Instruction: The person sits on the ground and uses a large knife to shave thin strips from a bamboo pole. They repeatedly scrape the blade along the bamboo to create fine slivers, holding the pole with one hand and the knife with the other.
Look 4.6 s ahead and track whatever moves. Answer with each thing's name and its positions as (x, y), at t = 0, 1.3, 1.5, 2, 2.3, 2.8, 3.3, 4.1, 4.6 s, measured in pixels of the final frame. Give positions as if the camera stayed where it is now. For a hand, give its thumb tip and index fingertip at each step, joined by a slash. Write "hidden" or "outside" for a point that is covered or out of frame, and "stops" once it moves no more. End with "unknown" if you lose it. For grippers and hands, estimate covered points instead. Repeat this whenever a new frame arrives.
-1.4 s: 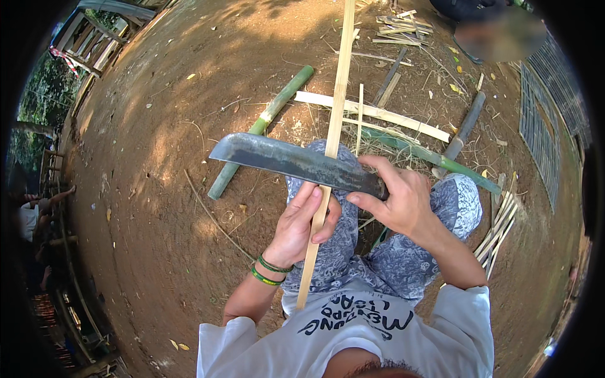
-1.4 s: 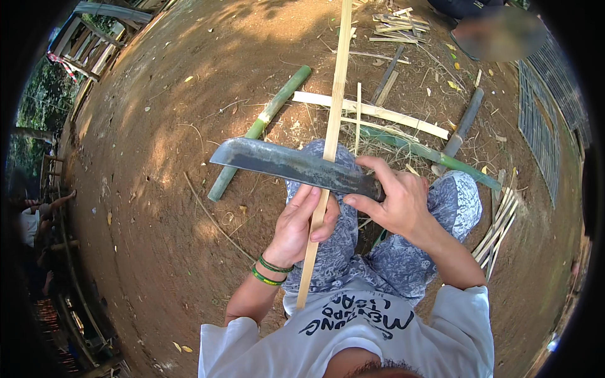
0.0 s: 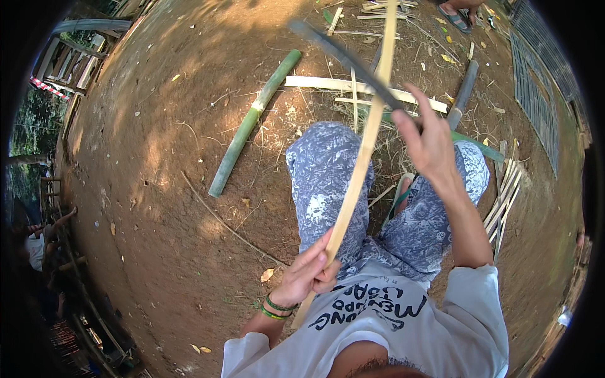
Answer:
large machete knife: (357, 68) (308, 195) (306, 194) (323, 135) (373, 56) (321, 139) (321, 167) (320, 169) (499, 28)
long pale bamboo strip: (363, 161) (343, 155) (340, 155) (337, 162) (340, 151) (367, 130) (371, 129) (359, 124) (326, 127)
left hand: (319, 253)/(339, 230) (287, 186)/(336, 166) (283, 193)/(338, 174) (305, 225)/(326, 198) (315, 216)/(328, 185) (343, 180)/(365, 155) (353, 183)/(374, 182) (340, 186)/(343, 208) (308, 205)/(313, 167)
right hand: (393, 115)/(408, 87) (345, 210)/(364, 141) (344, 208)/(362, 139) (367, 166)/(388, 113) (414, 113)/(412, 92) (375, 180)/(393, 126) (370, 194)/(389, 127) (373, 188)/(389, 108) (506, 59)/(493, 64)

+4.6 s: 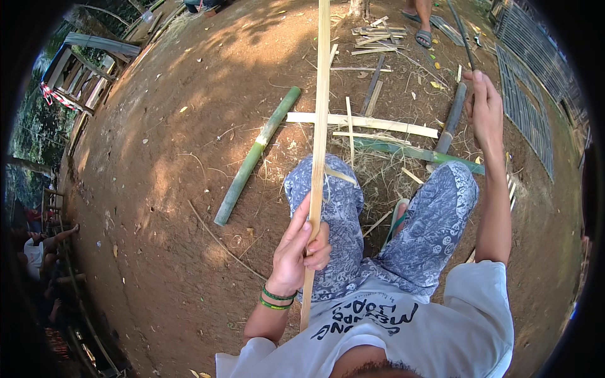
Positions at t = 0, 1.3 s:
large machete knife: (466, 45) (448, 49)
long pale bamboo strip: (320, 156) (350, 120)
left hand: (306, 222)/(310, 191) (341, 167)/(356, 160)
right hand: (473, 74)/(465, 81) (447, 91)/(447, 91)

